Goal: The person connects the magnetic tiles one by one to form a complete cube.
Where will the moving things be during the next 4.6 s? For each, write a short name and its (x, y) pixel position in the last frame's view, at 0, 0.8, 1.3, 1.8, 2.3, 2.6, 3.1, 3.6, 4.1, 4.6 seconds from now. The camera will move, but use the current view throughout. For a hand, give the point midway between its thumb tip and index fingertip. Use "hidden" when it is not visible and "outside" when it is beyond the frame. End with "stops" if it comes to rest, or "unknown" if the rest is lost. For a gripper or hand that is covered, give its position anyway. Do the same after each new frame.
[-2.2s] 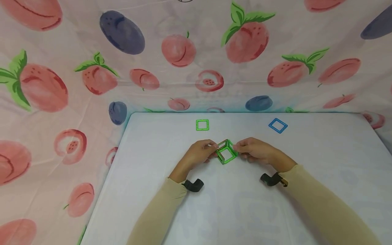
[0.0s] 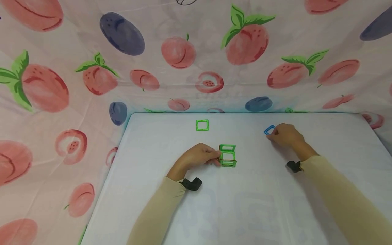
blue square magnetic tile: (270, 130) (243, 155) (238, 157) (236, 156) stops
right hand: (271, 138) (243, 156) (237, 156) (236, 149) (235, 152) (235, 153) (234, 149) (221, 124) (208, 120) (207, 124)

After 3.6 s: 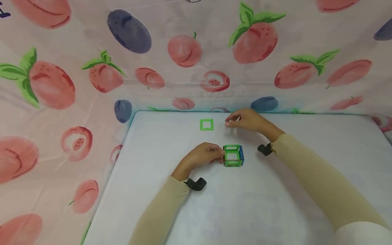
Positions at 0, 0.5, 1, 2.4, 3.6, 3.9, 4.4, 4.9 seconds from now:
green square magnetic tile: (206, 125) (206, 125) (206, 124) (236, 151) (233, 152) stops
right hand: (226, 124) (212, 120) (211, 124) (245, 150) (241, 150) (234, 159) stops

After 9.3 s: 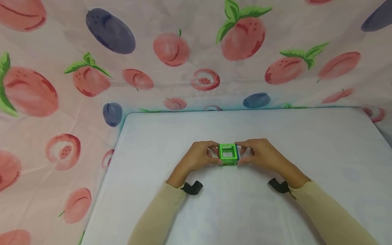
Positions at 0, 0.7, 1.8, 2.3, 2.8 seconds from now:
left hand: (222, 154) (222, 153) (220, 148) (169, 135) (163, 135)
right hand: (238, 153) (235, 154) (241, 149) (290, 129) (289, 129)

